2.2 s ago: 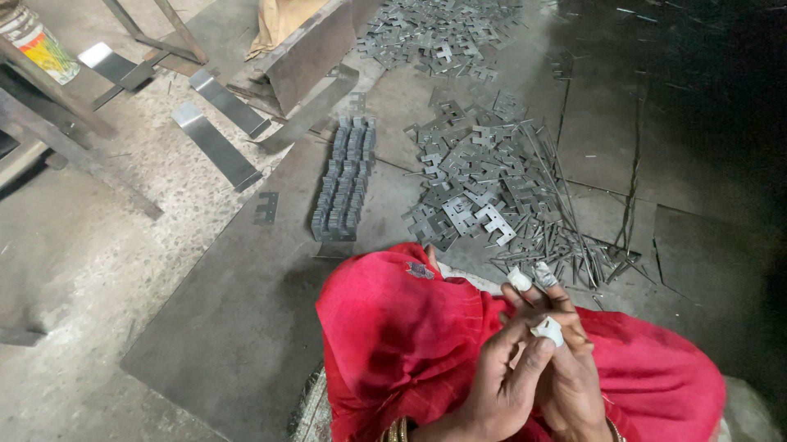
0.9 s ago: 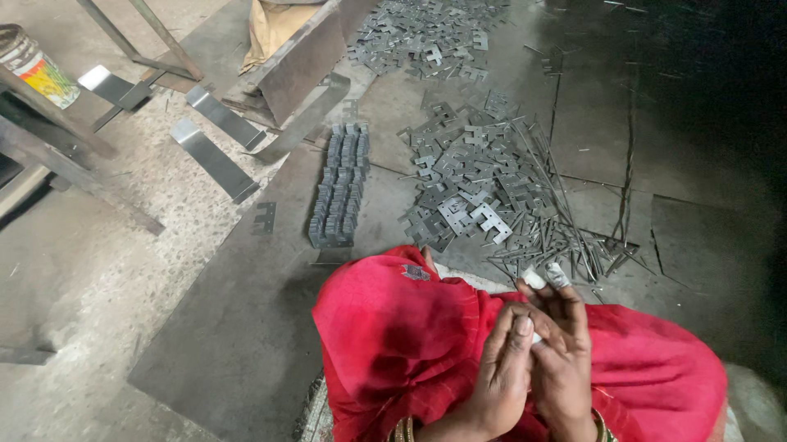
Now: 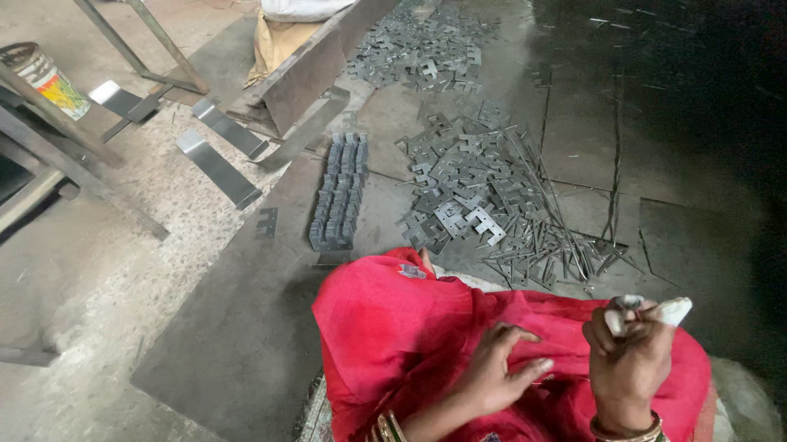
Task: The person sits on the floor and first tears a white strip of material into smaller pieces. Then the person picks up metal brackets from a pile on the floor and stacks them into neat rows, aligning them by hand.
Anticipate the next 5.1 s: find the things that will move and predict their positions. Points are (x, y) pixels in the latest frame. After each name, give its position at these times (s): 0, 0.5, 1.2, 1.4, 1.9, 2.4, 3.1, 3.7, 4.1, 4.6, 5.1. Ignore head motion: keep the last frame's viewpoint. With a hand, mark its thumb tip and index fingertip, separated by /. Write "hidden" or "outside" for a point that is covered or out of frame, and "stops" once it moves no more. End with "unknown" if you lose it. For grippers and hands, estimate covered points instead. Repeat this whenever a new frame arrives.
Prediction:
stack of E-shaped metal plates: hidden hidden hidden hidden hidden (407, 215) (399, 218) (391, 211) (396, 205) (399, 203) (403, 204)
shiny E-shaped metal plate: (486, 225) (486, 225) (486, 225) (459, 202) (437, 217) hidden hidden hidden hidden hidden hidden
left hand: (549, 364)/(535, 337) (463, 319)/(455, 306) (441, 334)/(438, 337) (451, 315)/(441, 314) (404, 193)/(423, 210) (383, 187)/(414, 198) (398, 199)/(399, 196) (395, 200)/(393, 201) (398, 197)/(396, 198) (399, 193)/(392, 186) (396, 189)/(396, 187)
right hand: (678, 304)/(639, 312) (712, 311)/(685, 326) (479, 208)/(483, 192) (473, 226)/(478, 206) (461, 208)/(462, 207) (450, 234)/(453, 228) (425, 231)/(431, 232) (444, 203)/(450, 199) (451, 203)/(444, 208) (450, 219)/(449, 212) (463, 219)/(451, 200)

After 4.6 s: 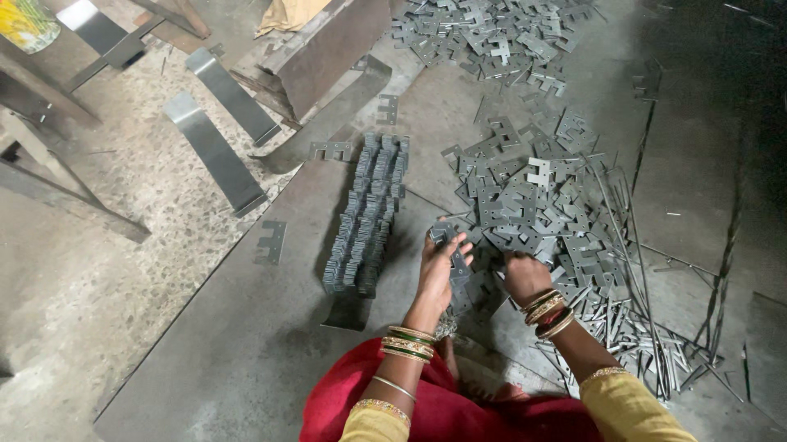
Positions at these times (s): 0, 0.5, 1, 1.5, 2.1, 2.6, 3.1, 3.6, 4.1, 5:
stack of E-shaped metal plates: (451, 249) (458, 255) (468, 251) (459, 243) (456, 247) (457, 265) (456, 255) (467, 270) (460, 246) (464, 261)
left hand: (455, 239)/(444, 221) (452, 235)/(450, 224) (457, 232)/(467, 240) (459, 239)/(454, 222) (458, 238)/(449, 222) (467, 252)/(450, 233) (447, 233)/(449, 228) (441, 222)/(482, 242) (451, 233)/(453, 222) (458, 231)/(469, 240)
right hand: (511, 267)/(511, 257) (529, 274)/(516, 243) (509, 237)/(505, 224) (517, 269)/(521, 267) (525, 281)/(533, 273) (510, 267)/(509, 255) (494, 277)/(493, 280) (520, 258)/(516, 234) (466, 300)/(475, 279) (495, 260)/(497, 245)

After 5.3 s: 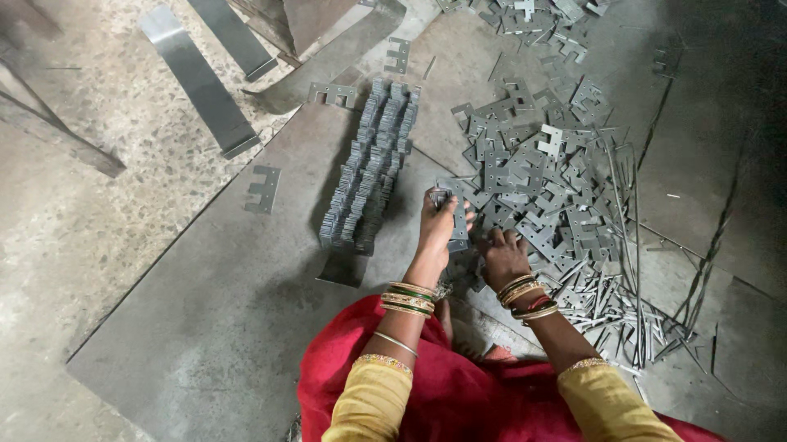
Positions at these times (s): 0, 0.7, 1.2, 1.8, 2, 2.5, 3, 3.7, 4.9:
stack of E-shaped metal plates: (455, 215) (452, 212) (457, 218) (461, 210) (463, 212) (459, 210) (473, 224) (485, 219) (480, 228)
left hand: (457, 199)/(451, 191) (450, 192)/(451, 191) (439, 182)/(454, 187) (450, 182)/(452, 182) (454, 183)/(454, 185) (450, 188)/(451, 184) (455, 192)/(454, 183) (466, 187)/(506, 200) (475, 198)/(492, 207)
right hand: (487, 270)/(481, 242) (507, 233)/(506, 225) (524, 206)/(500, 208) (461, 250)/(473, 225) (461, 248)/(474, 225) (543, 226)/(550, 222) (505, 245)/(503, 235) (528, 242)/(528, 225) (548, 253)/(548, 244)

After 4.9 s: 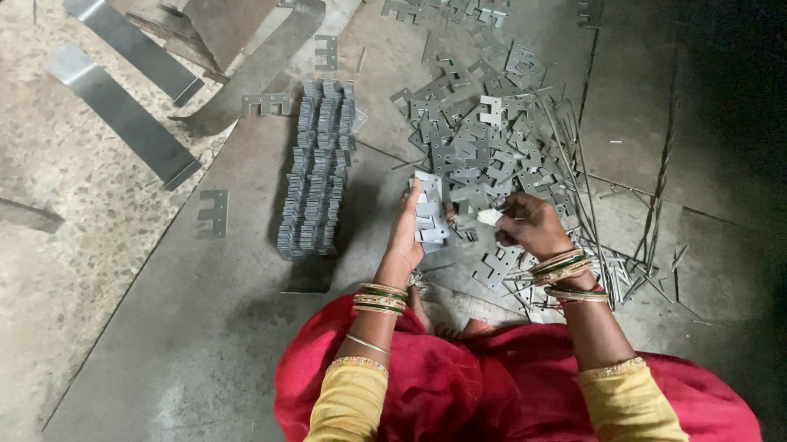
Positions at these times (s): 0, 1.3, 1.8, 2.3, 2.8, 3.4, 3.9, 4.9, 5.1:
left hand: (418, 184)/(438, 190) (405, 181)/(446, 192) (398, 184)/(442, 186) (413, 189)/(442, 193) (420, 191)/(445, 195) (417, 189)/(456, 201) (401, 186)/(442, 193) (411, 184)/(451, 197) (408, 185)/(448, 196)
right hand: (501, 223)/(501, 214) (440, 270)/(444, 263) (519, 252)/(531, 241) (506, 229)/(507, 221) (509, 228)/(512, 217) (474, 223)/(477, 194) (480, 245)/(485, 226) (470, 253)/(488, 232) (491, 242)/(497, 247)

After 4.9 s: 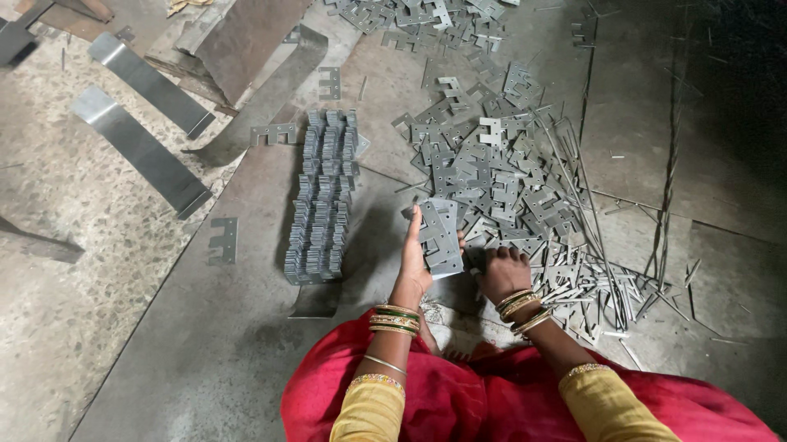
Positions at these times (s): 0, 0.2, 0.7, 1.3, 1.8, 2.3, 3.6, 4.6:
stack of E-shaped metal plates: (440, 238) (438, 236) (446, 239) (445, 240) (443, 237) (445, 237) (457, 247) (455, 247)
left hand: (412, 207)/(452, 218) (409, 208)/(448, 217) (425, 209)/(456, 218) (417, 209)/(448, 218) (422, 212)/(443, 215) (425, 211)/(451, 216) (458, 229)/(463, 226) (447, 224)/(453, 217)
right hand: (474, 272)/(492, 251) (495, 261)/(501, 266) (477, 269)/(503, 247) (502, 236)/(507, 213) (528, 231)/(540, 223) (518, 238)/(543, 236) (530, 257)/(510, 240) (478, 245)/(495, 220)

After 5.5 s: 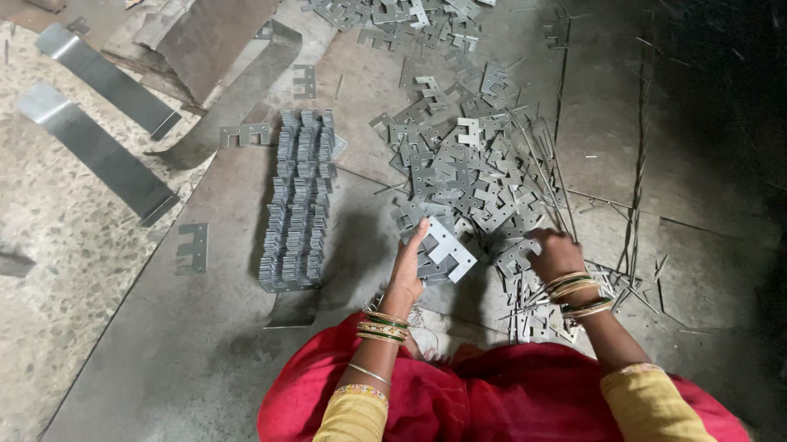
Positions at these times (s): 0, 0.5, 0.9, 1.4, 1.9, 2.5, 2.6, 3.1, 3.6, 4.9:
left hand: (422, 223)/(429, 222) (424, 227)/(432, 226) (427, 226)/(434, 226) (410, 221)/(433, 223) (429, 228)/(435, 228) stops
right hand: (525, 253)/(525, 231) (535, 250)/(534, 242) (521, 255)/(512, 241) (524, 271)/(519, 243) (517, 243)/(512, 230) (526, 302)/(526, 281) (522, 323)/(508, 300) (545, 302)/(543, 291) (513, 236)/(500, 210) (509, 246)/(501, 226)

